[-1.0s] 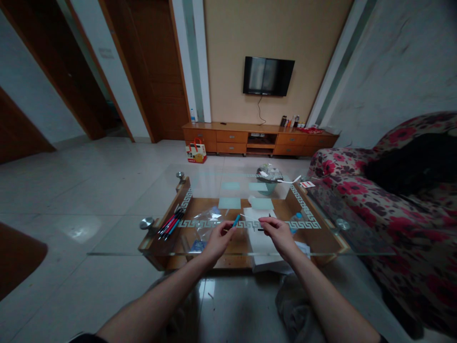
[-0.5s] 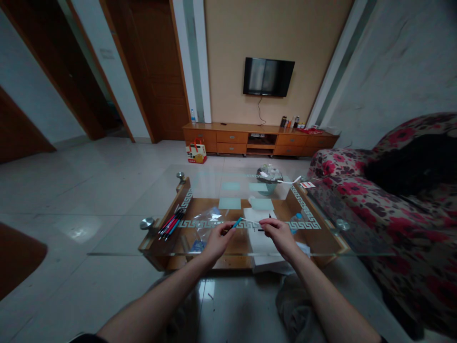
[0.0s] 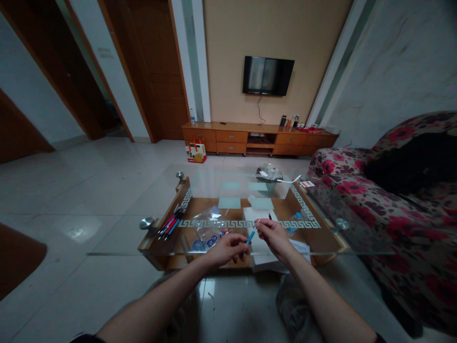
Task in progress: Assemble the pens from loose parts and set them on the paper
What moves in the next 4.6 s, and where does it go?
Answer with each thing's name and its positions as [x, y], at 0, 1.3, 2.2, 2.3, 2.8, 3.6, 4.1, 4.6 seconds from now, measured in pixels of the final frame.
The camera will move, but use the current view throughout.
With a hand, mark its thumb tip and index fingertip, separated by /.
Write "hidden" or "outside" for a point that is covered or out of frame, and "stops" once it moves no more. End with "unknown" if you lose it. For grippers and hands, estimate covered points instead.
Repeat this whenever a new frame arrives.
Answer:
blue pen barrel: [250, 238] [247, 246] [241, 253] stops
thin pen refill: [255, 229] [247, 234] [238, 233] stops
left hand: [249, 246]/[250, 246] [250, 254]/[247, 240] [246, 242]/[243, 230] stops
right hand: [258, 225]/[256, 223] [249, 234]/[249, 237] [273, 216]/[270, 217] [276, 217]/[273, 216] [269, 225]/[266, 221] [274, 220]/[271, 216] [258, 227]/[255, 224] [256, 229]/[254, 228]

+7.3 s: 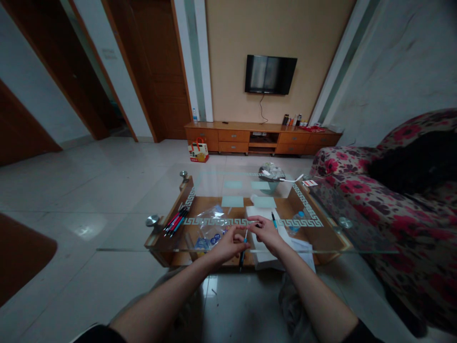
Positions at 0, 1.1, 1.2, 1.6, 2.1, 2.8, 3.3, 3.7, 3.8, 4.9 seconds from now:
blue pen barrel: [243, 255] [243, 254] [242, 254] [243, 254] [242, 253] [243, 250] [243, 248] [241, 248] [240, 248] [242, 239]
black pen front section: [265, 228] [265, 228] [265, 228] [265, 228] [262, 228] [256, 221] [254, 224] [253, 225] [253, 226] [249, 234]
right hand: [248, 226]/[248, 220] [258, 221]/[255, 216] [263, 218]/[261, 214] [272, 224]/[270, 220] [269, 229]/[267, 229] [262, 218]/[259, 215] [259, 220]/[257, 217] [258, 221]/[256, 220] [258, 221]/[256, 220] [253, 232]/[252, 233]

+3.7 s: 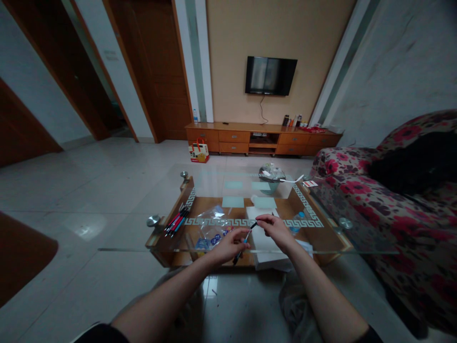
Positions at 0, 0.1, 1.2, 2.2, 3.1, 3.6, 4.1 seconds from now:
blue pen barrel: [241, 248] [241, 248] [243, 239] [241, 239] [241, 240] [241, 240] [237, 236]
black pen front section: [253, 225] [254, 226] [249, 234] [248, 238] [248, 239] [248, 239] [245, 230]
left hand: [251, 246]/[251, 233] [250, 245]/[251, 233] [247, 241]/[247, 239] [243, 243]/[246, 240] [243, 242]/[245, 240] [243, 243]/[246, 242] [242, 238]/[242, 239]
right hand: [259, 222]/[257, 220] [259, 222]/[257, 220] [254, 232]/[253, 233] [250, 236]/[251, 239] [249, 235]/[252, 241] [250, 235]/[253, 242] [265, 224]/[260, 216]

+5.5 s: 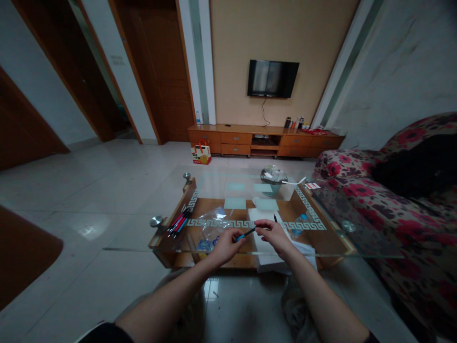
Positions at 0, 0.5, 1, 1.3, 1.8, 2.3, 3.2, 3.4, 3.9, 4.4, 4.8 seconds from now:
small silver pen tip: hidden hidden hidden hidden [267, 226] [267, 226] [267, 226] [266, 226] [261, 227] [252, 234] [250, 236]
left hand: [245, 239]/[245, 238] [246, 242]/[248, 241] [248, 246]/[253, 233] [248, 242]/[256, 235] [246, 239]/[252, 235] [248, 240]/[251, 238] [246, 238]/[250, 237] [246, 238]/[250, 237] [246, 237]/[250, 236] [247, 238]/[249, 239] [248, 239]/[249, 240]
right hand: [257, 230]/[255, 224] [252, 237]/[251, 230] [249, 241]/[249, 231] [251, 236]/[251, 228] [276, 219]/[275, 216] [274, 220]/[273, 217] [270, 230]/[265, 227] [270, 230]/[264, 227] [263, 227]/[260, 226] [254, 234]/[252, 232] [251, 237]/[249, 235]

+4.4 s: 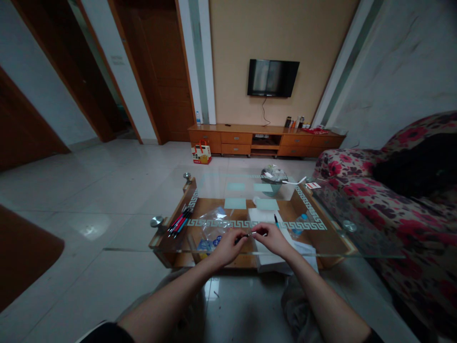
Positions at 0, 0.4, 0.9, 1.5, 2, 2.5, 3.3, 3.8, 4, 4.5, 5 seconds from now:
blue pen barrel: [240, 237] [241, 238] [241, 239] [242, 240] [242, 241] [242, 241] [248, 235] [252, 237] [253, 238] [254, 238] [285, 221]
black pen grip sleeve: hidden hidden hidden hidden hidden hidden [253, 227] [256, 228] [255, 228] [257, 225] [285, 207]
left hand: [247, 238]/[249, 239] [248, 239]/[250, 240] [248, 240]/[249, 241] [248, 242]/[251, 241] [248, 243]/[250, 243] [249, 243]/[251, 244] [248, 243]/[248, 247] [254, 264]/[254, 246] [255, 265]/[253, 251] [256, 263]/[252, 252] [236, 231]/[235, 222]
right hand: [254, 234]/[252, 232] [251, 237]/[249, 235] [251, 237]/[248, 236] [251, 235]/[252, 241] [250, 236]/[252, 240] [251, 235]/[253, 244] [258, 224]/[257, 232] [257, 223]/[256, 230] [257, 225]/[256, 232] [256, 225]/[256, 233] [284, 212]/[284, 209]

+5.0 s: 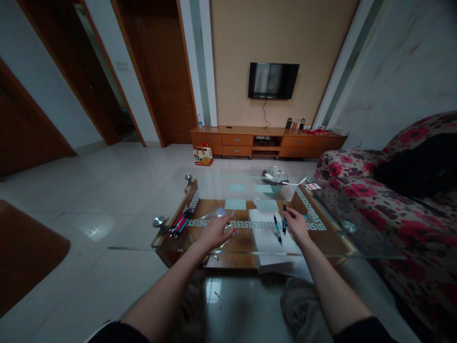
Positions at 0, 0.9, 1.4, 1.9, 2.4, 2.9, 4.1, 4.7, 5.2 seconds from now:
blue pen barrel: [284, 221] [279, 227] stops
black pen grip sleeve: [284, 208] [276, 218] stops
red pen with black grip: [179, 224] [179, 224] [179, 224] [179, 224] [179, 224] [179, 224] [185, 219] [194, 216] [239, 229]
left hand: [235, 230]/[234, 222] [210, 220]/[209, 219] [190, 222]/[187, 216] [170, 219]/[169, 218] [177, 221]/[177, 223] [182, 224]/[181, 222] [192, 223]/[187, 225] [197, 218]/[195, 219] [234, 234]/[239, 227]
right hand: [283, 213]/[284, 210] [281, 222]/[280, 225] [285, 221]/[284, 227] [282, 221]/[282, 226] [280, 222]/[280, 227] [279, 224]/[279, 229] [279, 223]/[279, 228] [274, 224]/[273, 227] [255, 223]/[251, 231]

